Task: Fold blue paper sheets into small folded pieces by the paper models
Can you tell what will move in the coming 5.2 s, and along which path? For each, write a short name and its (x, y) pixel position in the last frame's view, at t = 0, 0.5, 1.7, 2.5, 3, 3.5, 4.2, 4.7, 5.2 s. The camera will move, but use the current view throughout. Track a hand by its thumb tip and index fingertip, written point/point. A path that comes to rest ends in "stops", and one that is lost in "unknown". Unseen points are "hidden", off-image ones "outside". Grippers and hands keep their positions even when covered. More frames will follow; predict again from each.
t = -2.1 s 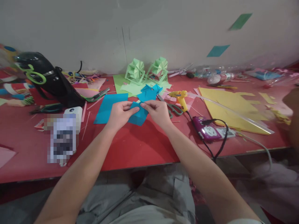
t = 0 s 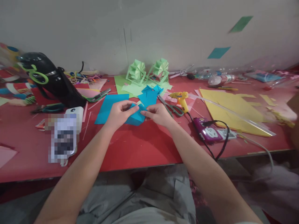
partly folded blue paper square: (136, 114) (137, 113) (136, 109) (139, 108) (139, 110) (139, 110) (138, 109) (138, 109) (139, 107)
left hand: (140, 107)/(138, 106) (138, 106)/(135, 105) (127, 98)/(135, 101) (138, 108)/(136, 106) (136, 108)/(134, 105) (135, 108)/(134, 105) (135, 108)/(135, 104) (136, 108)/(136, 104) (132, 106)/(135, 103)
right hand: (139, 113)/(146, 119) (140, 110)/(144, 117) (136, 114)/(134, 102) (144, 103)/(147, 103) (146, 104)/(147, 104) (146, 105)/(146, 107) (139, 113)/(138, 109) (139, 114)/(134, 107) (142, 112)/(134, 107)

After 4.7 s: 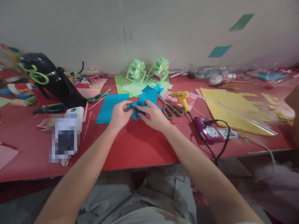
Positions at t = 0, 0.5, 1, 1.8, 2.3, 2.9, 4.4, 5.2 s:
partly folded blue paper square: (138, 108) (139, 106) (139, 107) (140, 111) (141, 115) (142, 114) (138, 114) (146, 108)
left hand: (136, 108)/(136, 104) (133, 106)/(135, 102) (134, 106)/(135, 103) (135, 113)/(137, 107) (138, 112)/(141, 107) (136, 113)/(137, 107) (135, 113)/(133, 109) (134, 110)/(139, 109)
right hand: (139, 113)/(134, 107) (142, 112)/(134, 106) (143, 112)/(134, 108) (143, 114)/(138, 109) (140, 113)/(141, 114) (139, 114)/(140, 114) (139, 115)/(144, 113) (145, 110)/(145, 107)

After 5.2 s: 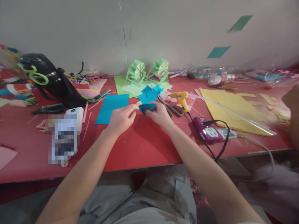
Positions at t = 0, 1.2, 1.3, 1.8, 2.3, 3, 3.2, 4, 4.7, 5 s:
partly folded blue paper square: (146, 108) (153, 108) (153, 108) (153, 106) (154, 107) (145, 103) (136, 101) (139, 101) stops
left hand: (134, 110)/(139, 110) (141, 114)/(147, 113) (141, 114)/(147, 112) (141, 114)/(147, 112) (142, 114)/(148, 113) (135, 108)/(139, 106) (130, 104)/(127, 100) (135, 106)/(130, 102) stops
right hand: (145, 110)/(145, 107) (149, 110)/(148, 108) (149, 110)/(149, 105) (148, 108)/(150, 102) (148, 108)/(148, 109) (148, 103)/(146, 102) (148, 101)/(145, 97) (147, 101)/(148, 109) (146, 101)/(147, 107) (146, 101)/(148, 106)

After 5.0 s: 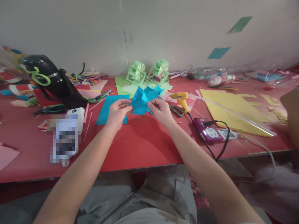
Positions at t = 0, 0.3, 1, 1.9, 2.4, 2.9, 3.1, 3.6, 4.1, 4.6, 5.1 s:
partly folded blue paper square: (140, 102) (139, 103) (144, 105) (141, 103) (141, 102) (141, 113) (140, 110) (136, 104) (139, 111) stops
left hand: (135, 106)/(131, 102) (136, 107)/(131, 103) (139, 110)/(136, 105) (139, 107)/(133, 104) (138, 108)/(134, 105) (137, 109)/(137, 107) (134, 106)/(135, 105) (133, 104)/(126, 100) (140, 116)/(139, 104) (141, 111)/(139, 105) (138, 106)/(137, 102)
right hand: (146, 102)/(149, 107) (144, 103)/(147, 108) (141, 107)/(141, 109) (143, 106)/(148, 113) (143, 107)/(146, 110) (145, 103)/(145, 111) (140, 112)/(140, 107) (140, 107)/(144, 98) (143, 107)/(146, 97) (140, 108)/(145, 111) (142, 107)/(150, 110)

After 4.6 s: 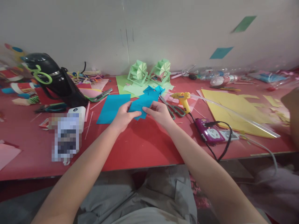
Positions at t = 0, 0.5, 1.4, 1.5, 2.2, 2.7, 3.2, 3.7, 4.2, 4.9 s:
partly folded blue paper square: (140, 108) (141, 109) (142, 112) (143, 112) (141, 111) (139, 110) (141, 111) (140, 114) (140, 116) (142, 117)
left hand: (143, 110)/(141, 105) (140, 106)/(138, 102) (138, 109)/(137, 106) (138, 108)/(137, 109) (140, 108)/(137, 107) (139, 107)/(133, 104) (141, 108)/(140, 107) (140, 110)/(140, 109) (139, 108)/(139, 110) (141, 110)/(141, 112)
right hand: (142, 108)/(146, 111) (143, 107)/(151, 110) (148, 105)/(147, 104) (148, 106)/(146, 105) (145, 103)/(144, 105) (143, 108)/(142, 107) (144, 108)/(144, 108) (142, 112)/(141, 112) (141, 113)/(140, 113) (142, 108)/(141, 111)

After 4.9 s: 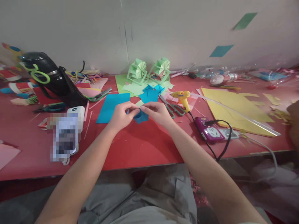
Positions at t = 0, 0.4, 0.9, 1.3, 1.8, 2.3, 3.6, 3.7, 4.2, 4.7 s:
partly folded blue paper square: (141, 116) (143, 115) (144, 115) (144, 114) (144, 115) (144, 115) (139, 106) (139, 106) (143, 108) (146, 116)
left hand: (140, 109)/(141, 111) (141, 111)/(141, 109) (141, 111)/(140, 109) (142, 109)/(139, 108) (142, 110)/(139, 109) (142, 111)/(140, 111) (136, 103)/(133, 105) (136, 103)/(132, 104) (139, 104)/(137, 106) (143, 110)/(143, 112)
right hand: (141, 107)/(140, 110) (142, 107)/(142, 109) (144, 105)/(143, 108) (144, 105)/(142, 108) (143, 105)/(143, 109) (142, 107)/(143, 109) (136, 112)/(134, 105) (136, 112)/(134, 105) (141, 106)/(139, 107) (142, 106)/(143, 109)

